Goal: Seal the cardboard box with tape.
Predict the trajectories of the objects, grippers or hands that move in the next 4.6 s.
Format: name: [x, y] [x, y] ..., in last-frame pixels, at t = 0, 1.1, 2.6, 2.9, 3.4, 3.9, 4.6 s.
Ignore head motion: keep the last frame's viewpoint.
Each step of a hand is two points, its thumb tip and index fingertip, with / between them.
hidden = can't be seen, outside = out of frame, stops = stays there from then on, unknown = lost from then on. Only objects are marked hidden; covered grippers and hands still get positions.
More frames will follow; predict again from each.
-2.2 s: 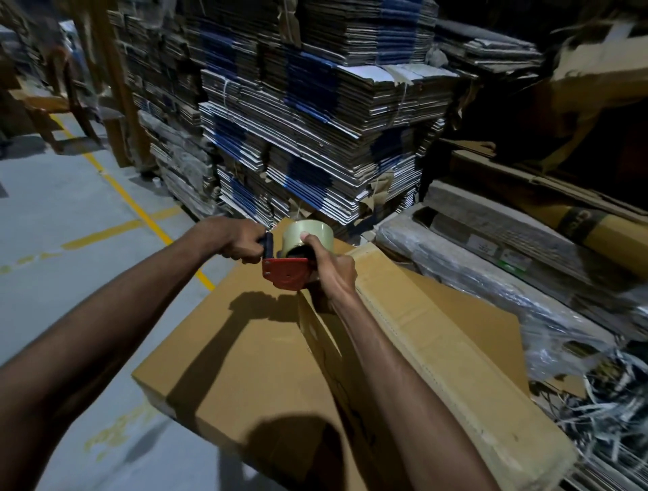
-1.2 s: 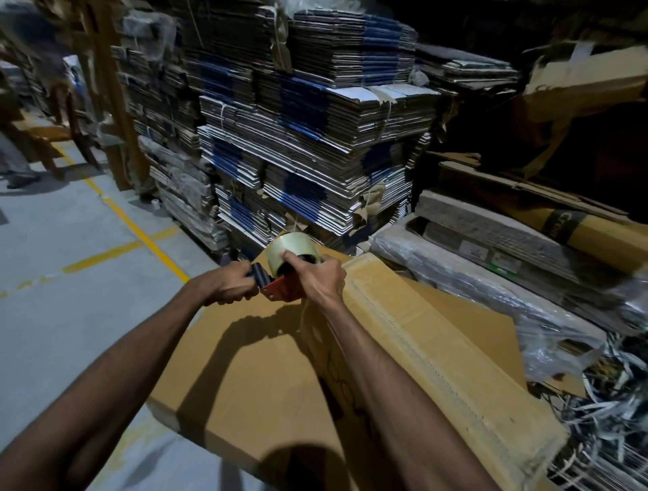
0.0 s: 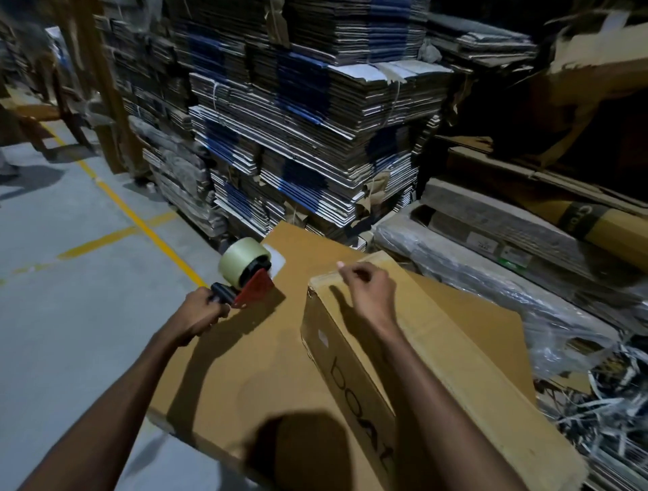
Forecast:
red tape dispenser with tape roll: [244, 278] [263, 320] stops
long cardboard box with boAt logo: [430, 380] [398, 365] [405, 336] [405, 345] [407, 350] [404, 362] [405, 379]
left hand: [222, 311]/[218, 314] [346, 260]/[342, 265] [386, 255]/[377, 265] [390, 262]/[379, 265] [378, 261]/[361, 238] [402, 278]/[364, 248] [402, 302]/[372, 250]
right hand: [338, 266]/[346, 267] [389, 282]/[440, 273] [388, 260]/[391, 260] [389, 268]/[391, 259] [405, 269]/[406, 248] [399, 276]/[402, 250] [399, 302]/[410, 263]

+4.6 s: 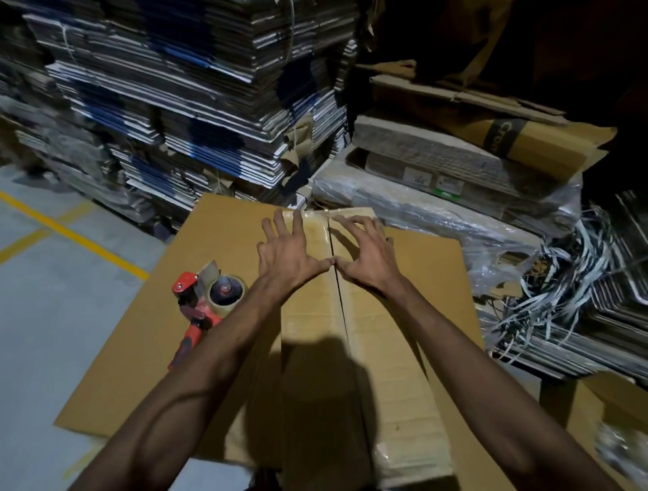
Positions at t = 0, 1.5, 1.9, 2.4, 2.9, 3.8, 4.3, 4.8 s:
red tape dispenser with tape roll: [202, 309] [202, 309] [202, 309] [202, 309] [207, 305] [230, 220] [235, 213] [267, 193]
long cardboard box with boAt logo: [346, 339] [353, 261] [369, 267] [424, 341] [424, 332] [384, 306] stops
left hand: [335, 260]/[295, 210] [300, 315]/[282, 303] [293, 303]/[269, 278] [269, 256]/[272, 245] [203, 341]/[184, 335] [246, 255]/[237, 267] [252, 258]/[239, 270] [273, 253]/[254, 261]
right hand: [334, 260]/[339, 217] [368, 295]/[375, 274] [285, 330]/[300, 301] [283, 298]/[279, 258] [276, 282]/[275, 257] [282, 217]/[275, 192] [304, 254]/[312, 243] [308, 230]/[295, 252]

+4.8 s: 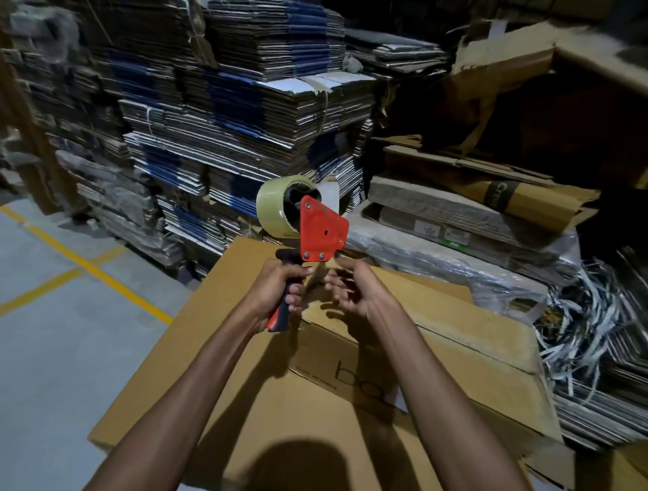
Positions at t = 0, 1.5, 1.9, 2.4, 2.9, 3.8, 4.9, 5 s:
red tape dispenser with tape roll: [304, 231] [307, 259] [303, 266] [302, 269] [304, 269] [268, 333] [262, 361] [259, 359]
left hand: [312, 273]/[298, 277] [304, 300]/[310, 298] [301, 302]/[298, 301] [298, 307]/[295, 304] [296, 302]/[303, 307] [255, 381]/[260, 375] [227, 397]/[221, 400] [225, 392]/[218, 394]
right hand: [337, 260]/[327, 277] [334, 241]/[342, 245] [332, 251]/[339, 253] [334, 252]/[342, 253] [323, 255]/[336, 258] [319, 256]/[328, 253] [260, 356]/[287, 316] [262, 357]/[290, 303]

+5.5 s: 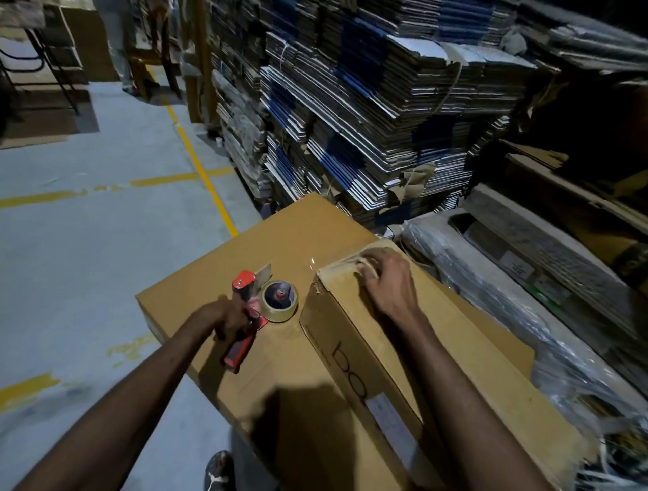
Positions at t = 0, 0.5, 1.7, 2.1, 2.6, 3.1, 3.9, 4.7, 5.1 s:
long cardboard box with boAt logo: [430, 370] [415, 364] [412, 353] [412, 347] [404, 342] [414, 344] [425, 365] outside outside
left hand: [247, 330]/[243, 314] [333, 266]/[337, 273] [365, 241]/[364, 239] [379, 246]/[371, 244] [353, 230]/[347, 226] [375, 239]/[373, 247] [376, 232]/[366, 237] [388, 462]/[378, 408] outside
right hand: [361, 267]/[363, 253] [401, 262]/[421, 251] [432, 260]/[456, 258] [396, 247]/[394, 251] [395, 246]/[393, 246] [429, 248]/[423, 250] [444, 250]/[444, 240] [470, 479]/[484, 426] outside

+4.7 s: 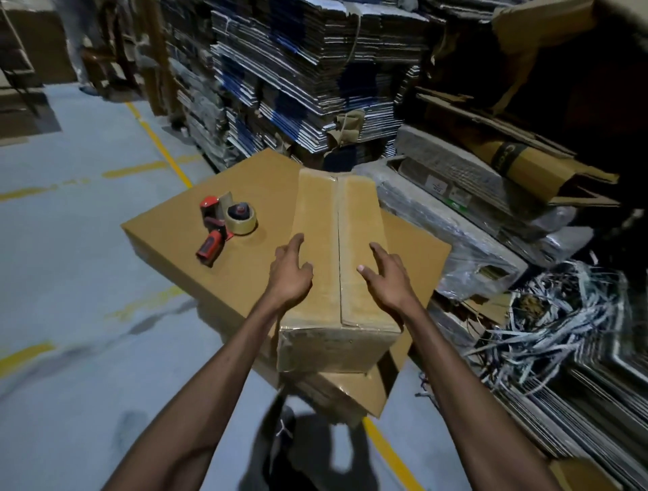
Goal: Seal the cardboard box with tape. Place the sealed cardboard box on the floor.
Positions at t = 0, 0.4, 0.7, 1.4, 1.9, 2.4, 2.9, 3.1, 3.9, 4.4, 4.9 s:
long cardboard box with boAt logo: [338, 268] [318, 306] [313, 303] [106, 345] [4, 402] outside outside outside outside outside outside
left hand: [308, 264]/[302, 238] [284, 309]/[275, 280] [296, 289]/[280, 258] [65, 364]/outside outside outside outside outside outside outside outside
right hand: [360, 265]/[373, 242] [335, 309]/[351, 276] [323, 289]/[342, 255] [113, 345]/[102, 284] outside outside outside outside outside outside outside

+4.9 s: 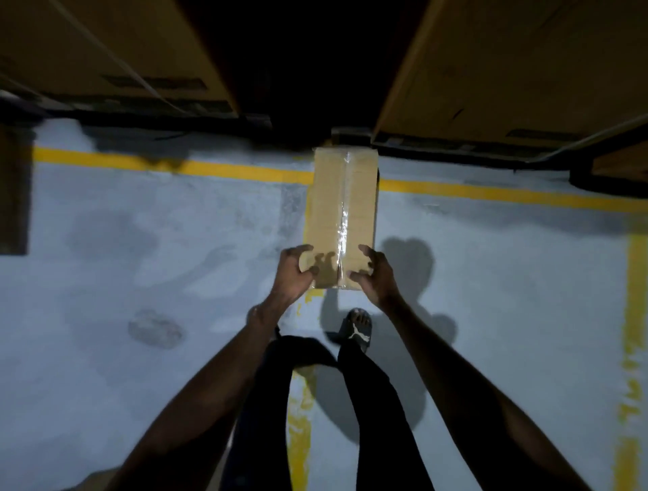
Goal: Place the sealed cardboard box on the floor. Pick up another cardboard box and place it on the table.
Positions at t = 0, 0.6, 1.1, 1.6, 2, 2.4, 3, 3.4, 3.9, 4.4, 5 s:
left hand: [315, 274]/[311, 254] [36, 472]/[16, 422] outside outside outside outside outside outside outside outside unknown
right hand: [349, 280]/[360, 255] [99, 425]/[68, 372] outside outside outside outside outside outside outside outside unknown

